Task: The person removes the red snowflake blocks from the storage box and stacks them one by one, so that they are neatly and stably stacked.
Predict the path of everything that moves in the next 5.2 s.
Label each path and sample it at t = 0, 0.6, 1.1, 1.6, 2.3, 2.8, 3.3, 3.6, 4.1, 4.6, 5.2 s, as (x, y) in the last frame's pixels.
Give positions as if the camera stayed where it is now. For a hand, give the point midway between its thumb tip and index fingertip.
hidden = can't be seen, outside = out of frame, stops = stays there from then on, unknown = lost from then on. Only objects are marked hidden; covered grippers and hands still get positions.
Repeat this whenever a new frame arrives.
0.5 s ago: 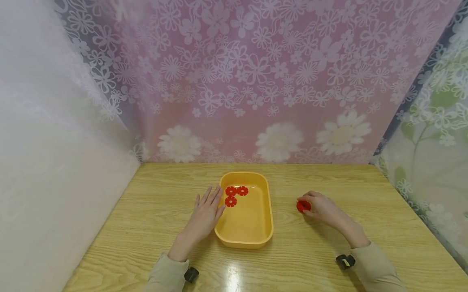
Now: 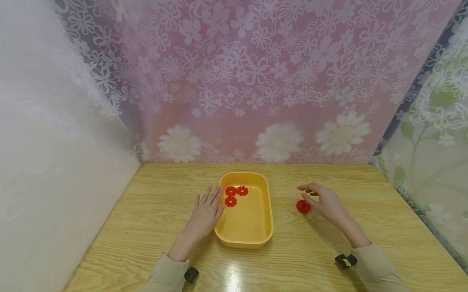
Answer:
red snowflake block: (243, 191) (243, 191) (243, 191) (243, 191) (245, 194) (245, 190) (250, 185) (257, 185) (273, 183) (292, 186) (303, 193)
right hand: (306, 191) (278, 183) (255, 183) (248, 188) (249, 195) (249, 191) (254, 187) (260, 186) (277, 184) (296, 186) (307, 194)

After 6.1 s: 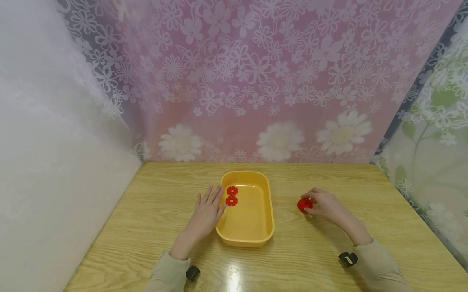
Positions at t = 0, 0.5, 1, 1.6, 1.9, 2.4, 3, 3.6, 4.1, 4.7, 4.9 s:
red snowflake block: (232, 201) (232, 201) (232, 201) (232, 201) (232, 201) (232, 201) (232, 201) (232, 201) (236, 204) (239, 194) (244, 192)
right hand: (310, 204) (309, 204) (308, 201) (303, 186) (290, 181) (260, 182) (240, 193) (239, 202) (242, 203) (245, 195) (250, 193)

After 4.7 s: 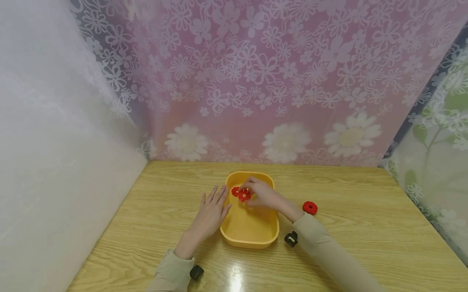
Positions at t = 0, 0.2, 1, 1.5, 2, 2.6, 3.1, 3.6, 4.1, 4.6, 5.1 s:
red snowflake block: (244, 195) (249, 193) (272, 188) (289, 189) (305, 195) (313, 203) (312, 205) stops
right hand: (250, 196) (255, 194) (277, 189) (294, 190) (309, 196) (317, 204) (318, 206) (317, 207) (317, 204) (312, 192) (289, 185)

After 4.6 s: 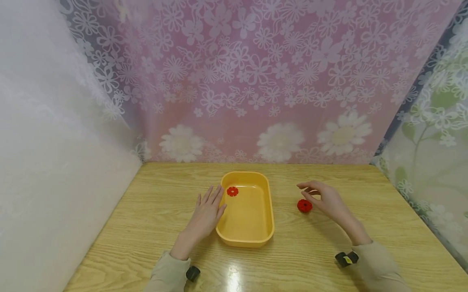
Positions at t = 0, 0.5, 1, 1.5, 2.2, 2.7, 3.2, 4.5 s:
red snowflake block: (233, 191) (233, 191) (233, 191) (233, 191) (233, 191) (238, 196) (240, 196) (268, 186)
right hand: (306, 190) (283, 184) (257, 181) (243, 188) (240, 193) (242, 198) (244, 198) (271, 188)

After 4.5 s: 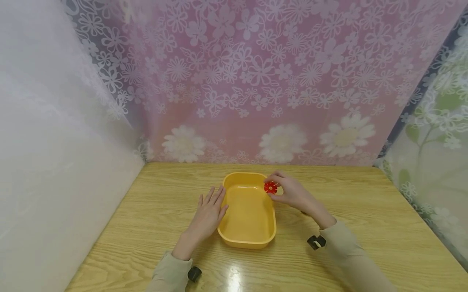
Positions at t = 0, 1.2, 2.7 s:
red snowflake block: (271, 187) (312, 193) hidden
right hand: (273, 189) (314, 194) unknown

